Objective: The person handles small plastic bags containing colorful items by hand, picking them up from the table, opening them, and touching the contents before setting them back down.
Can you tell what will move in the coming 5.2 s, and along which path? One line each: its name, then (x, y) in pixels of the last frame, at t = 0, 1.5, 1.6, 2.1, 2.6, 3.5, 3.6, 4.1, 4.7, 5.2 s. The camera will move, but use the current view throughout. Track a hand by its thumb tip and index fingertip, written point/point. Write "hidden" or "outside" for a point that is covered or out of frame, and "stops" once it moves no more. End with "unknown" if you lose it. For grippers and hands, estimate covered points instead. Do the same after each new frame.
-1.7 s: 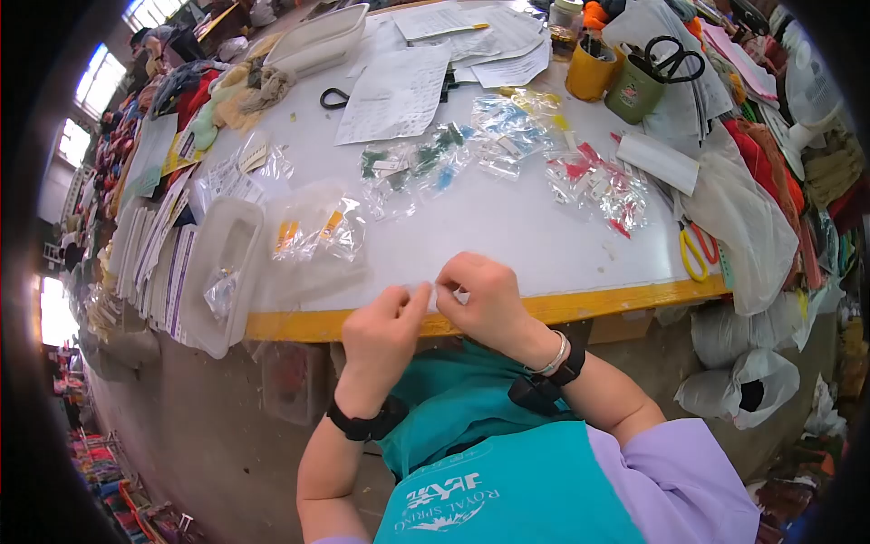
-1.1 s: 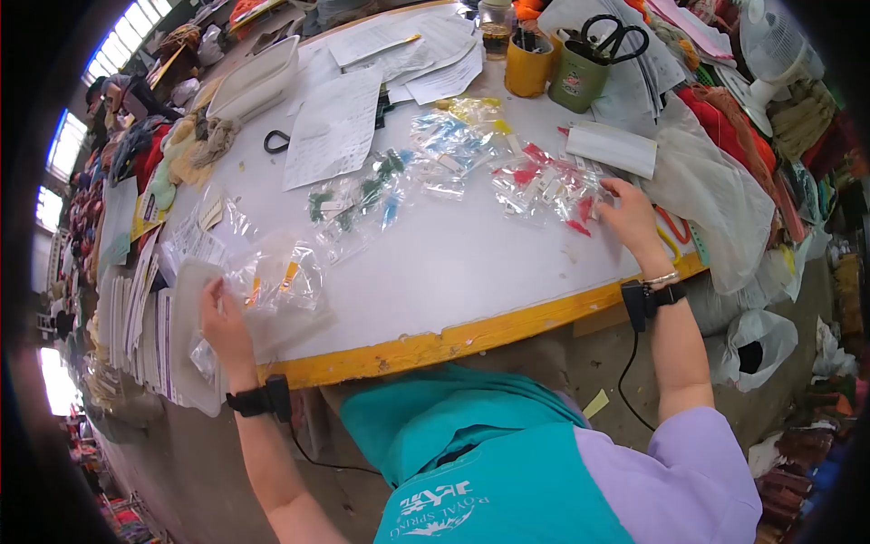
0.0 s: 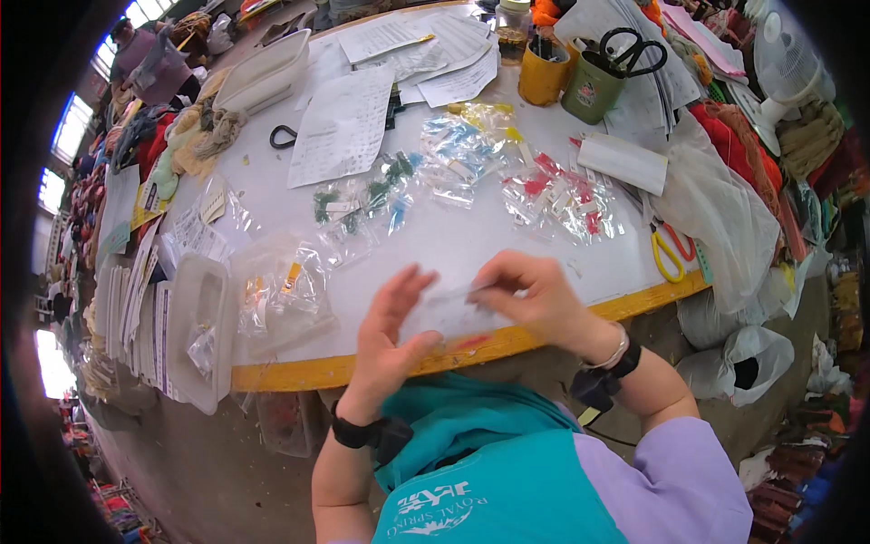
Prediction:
clear sample bags with red and mixed yarn: (459, 320) (394, 320) (395, 319) (395, 319) (405, 319) (390, 309) (384, 307) (415, 311) stops
small clear bag with green yarn: hidden (338, 202) (339, 202) (421, 312) (414, 322) hidden hidden hidden hidden hidden
small clear bag with blue yarn: hidden hidden hidden hidden hidden (464, 213) (477, 254) (419, 312) hidden hidden
small clear bag with yellow yarn: hidden hidden hidden hidden hidden hidden hidden hidden (506, 144) (503, 178)
left hand: (435, 326)/(423, 272) (377, 314)/(393, 305) (380, 312)/(395, 303) (370, 305)/(389, 298) (391, 310)/(406, 301) (371, 306)/(383, 294) (370, 306)/(380, 289) (405, 308)/(417, 293) (396, 302)/(406, 293) (393, 302)/(406, 291)
right hand: (481, 296)/(480, 290) (354, 205)/(356, 198) (354, 196)/(353, 190) (416, 298)/(401, 293) (414, 300)/(398, 284) (479, 189)/(476, 187) (479, 227)/(471, 223) (441, 281)/(432, 275) (504, 167)/(517, 156) (528, 150)/(513, 138)

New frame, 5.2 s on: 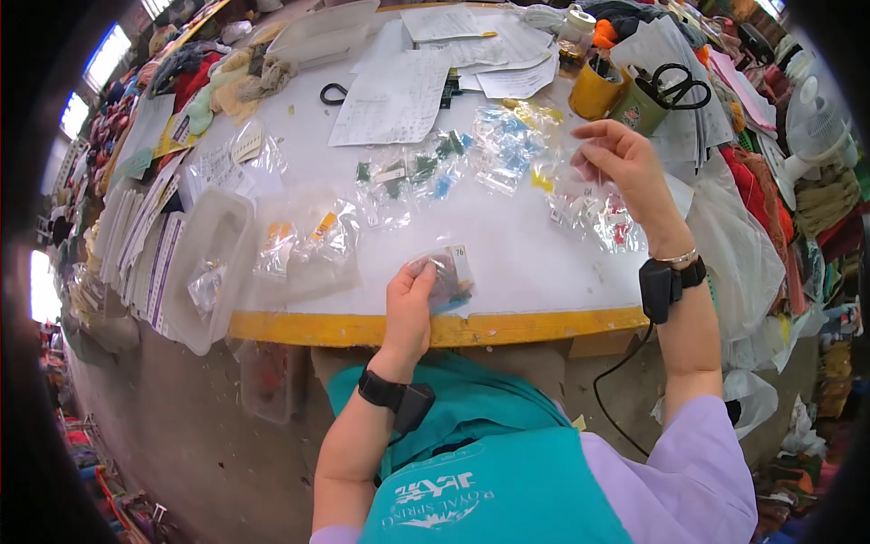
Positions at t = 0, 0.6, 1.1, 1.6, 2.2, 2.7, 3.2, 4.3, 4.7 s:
clear sample bags with red and mixed yarn: (446, 277) (450, 289) (445, 273) (433, 272) (434, 305) (416, 307) (401, 325) (367, 335) (392, 313)
small clear bag with yellow yarn: (561, 169) (460, 296) hidden hidden hidden hidden hidden hidden hidden
left hand: (431, 266)/(444, 259) (440, 271)/(454, 259) (436, 272)/(438, 249) (408, 261)/(418, 247) (420, 288)/(431, 292) (407, 317)/(406, 286) (394, 330)/(394, 307) (373, 337)/(366, 314) (309, 255)/(323, 241)
right hand: (589, 149)/(576, 136) (464, 266)/(432, 235) (452, 269)/(445, 244) (458, 288)/(451, 271) (454, 304)/(450, 297) (430, 292)/(427, 284) (413, 311)/(403, 299) (388, 333)/(381, 321) (409, 313)/(405, 306)

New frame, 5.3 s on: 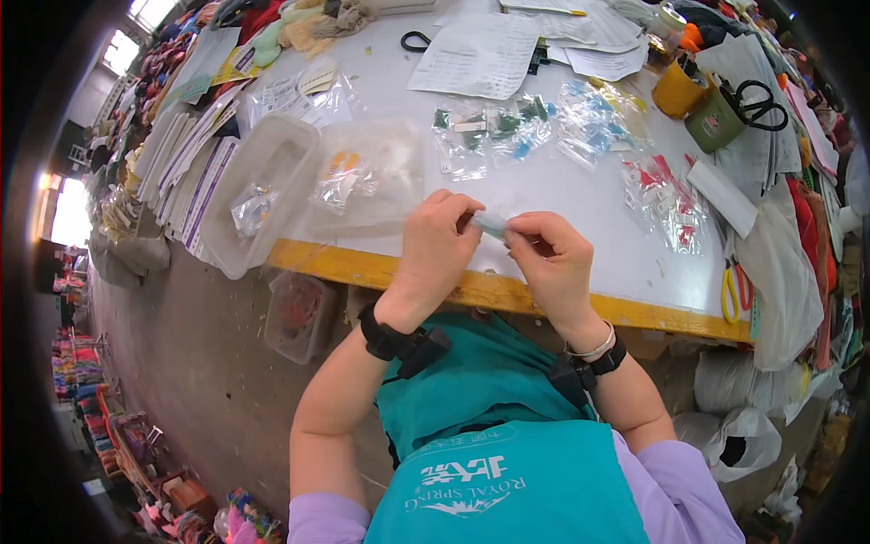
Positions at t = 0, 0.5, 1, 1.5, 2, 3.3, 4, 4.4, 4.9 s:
clear sample bags with red and mixed yarn: (492, 224) (545, 236) (561, 238) (558, 238) (547, 248) (528, 265) (501, 298) (495, 319) (480, 322)
small clear bag with orange yarn: (476, 234) (515, 244) (533, 249) (529, 237) (532, 249) (518, 253) (502, 277) (502, 296) (493, 298)
left hand: (471, 222)/(476, 210) (500, 224)/(499, 219) (528, 232)/(527, 233) (541, 252)/(541, 250) (530, 254)/(531, 249) (509, 262)/(508, 256) (485, 270)/(495, 257) (484, 277)/(488, 261) (480, 280)/(481, 271)
right hand: (510, 236)/(512, 225) (553, 243)/(554, 237) (566, 248)/(570, 243) (565, 246)/(563, 236) (550, 264)/(553, 251) (528, 270)/(530, 251) (520, 265)/(524, 255) (521, 272)/(524, 265) (509, 276)/(508, 268)

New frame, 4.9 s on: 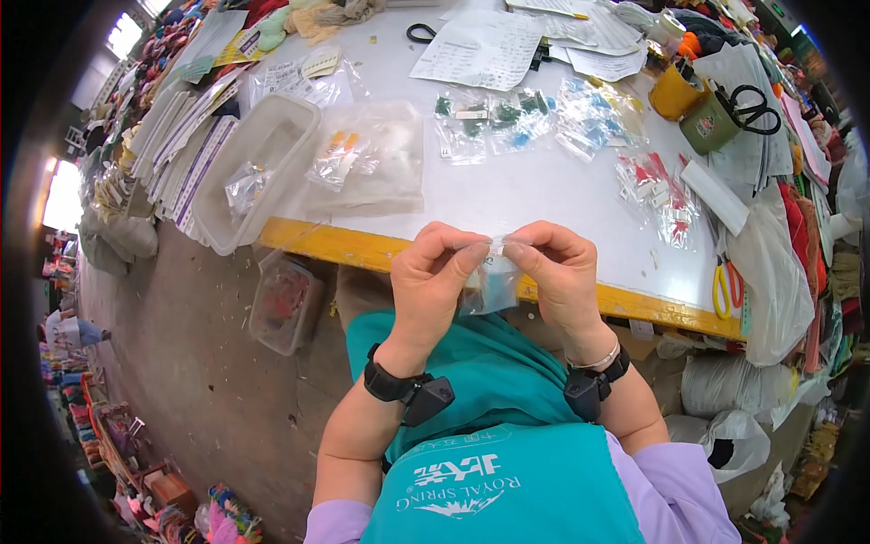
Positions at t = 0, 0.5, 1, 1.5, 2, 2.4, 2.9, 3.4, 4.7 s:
clear sample bags with red and mixed yarn: (491, 277) (481, 276) (479, 271) (482, 275) (482, 277) (462, 286) (236, 189) (243, 187) (243, 187)
small clear bag with orange yarn: (491, 277) (479, 277) (475, 271) (479, 276) (477, 278) (456, 284) (240, 184) hidden hidden
clear sample bags with red and mixed yarn: hidden hidden hidden hidden hidden hidden hidden (680, 219) (523, 202)
left hand: (483, 251)/(483, 243) (473, 244)/(473, 233) (468, 251)/(467, 244) (475, 253)/(472, 249) (474, 254)/(469, 253) (443, 260)/(432, 266) (199, 176)/(200, 168) (443, 220)/(454, 215) (498, 192)/(508, 184)
right hand: (512, 249)/(510, 241) (498, 248)/(497, 242) (494, 250)/(493, 244) (493, 252)/(491, 247) (490, 256)/(489, 252) (482, 263)/(484, 258) (581, 232)/(577, 224) (690, 226)/(702, 206) (595, 155)/(596, 148)

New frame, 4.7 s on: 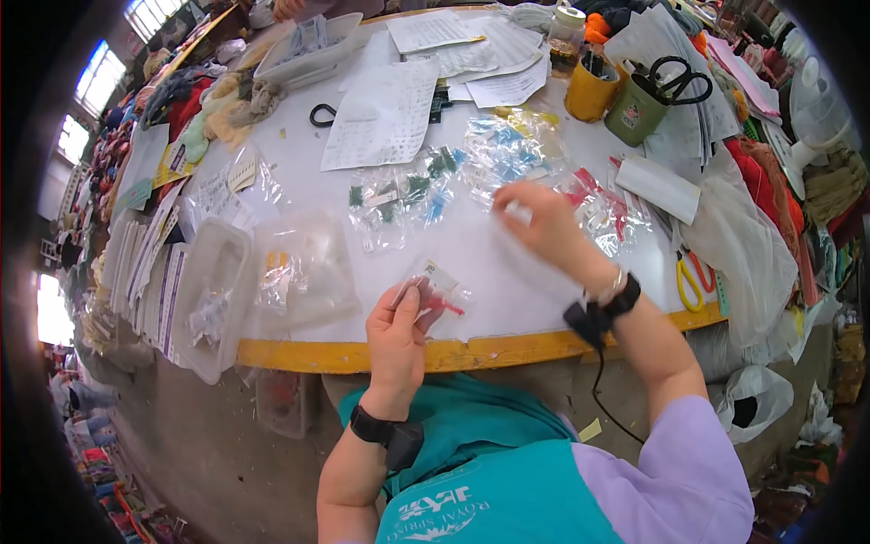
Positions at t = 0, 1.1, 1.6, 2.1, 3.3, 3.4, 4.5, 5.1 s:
clear sample bags with red and mixed yarn: (438, 294) (426, 314) (425, 309) (426, 313) (422, 304) (421, 299) (429, 307) (428, 310)
small clear bag with green yarn: (372, 197) (355, 198) (342, 225) (412, 333) hidden hidden hidden hidden
small clear bag with blue yarn: hidden hidden hidden hidden (502, 167) (491, 251) hidden hidden
left hand: (411, 293)/(419, 280) (407, 301)/(415, 302) (403, 297)/(417, 292) (393, 295)/(412, 289) (399, 294)/(406, 289) (398, 292)/(405, 287) (401, 299)/(416, 305) (402, 304)/(416, 308)
right hand: (501, 216)/(502, 207) (394, 201)/(393, 188) (401, 191)/(390, 186) (440, 293)/(429, 280) (513, 157)/(524, 164) (505, 223)/(519, 231) (557, 140)/(565, 139) (574, 119)/(574, 114)

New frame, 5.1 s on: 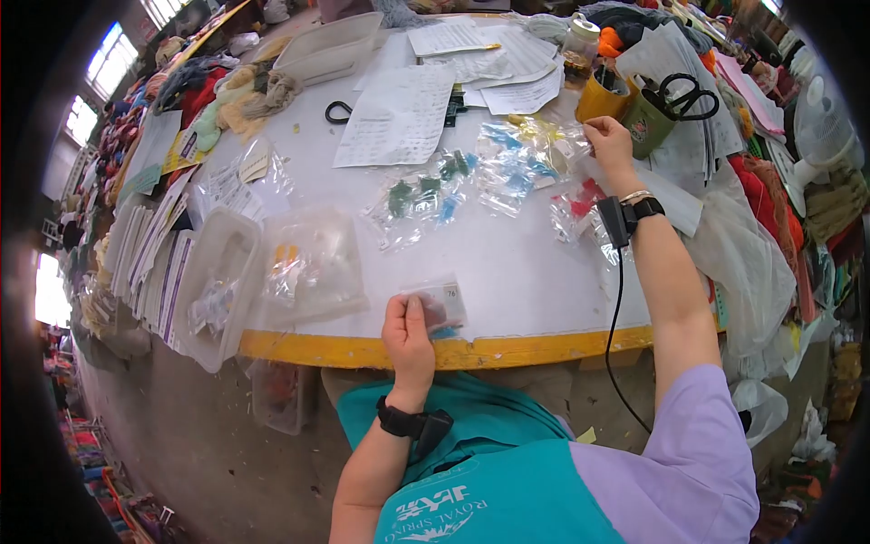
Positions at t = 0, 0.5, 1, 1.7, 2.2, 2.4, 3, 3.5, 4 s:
clear sample bags with red and mixed yarn: (438, 307) (439, 306) (435, 307) (437, 319) (429, 297) (430, 299) (421, 303) (414, 313) (394, 320)
small clear bag with yellow yarn: (567, 137) (558, 147) (529, 197) (446, 326) hidden hidden hidden hidden hidden
left hand: (413, 300)/(426, 305) (415, 300)/(428, 306) (406, 293)/(420, 298) (414, 301)/(432, 296) (414, 297)/(424, 294) (411, 300)/(419, 295) (395, 298)/(403, 287) (374, 304)/(385, 299) (357, 317)/(366, 309)
right hand: (585, 130)/(585, 125) (578, 140)/(580, 137) (541, 189)/(530, 181) (434, 296)/(413, 273) (435, 290)/(436, 271) (444, 295)/(444, 289) (442, 305)/(438, 295) (444, 325)/(440, 317) (414, 338)/(409, 324)

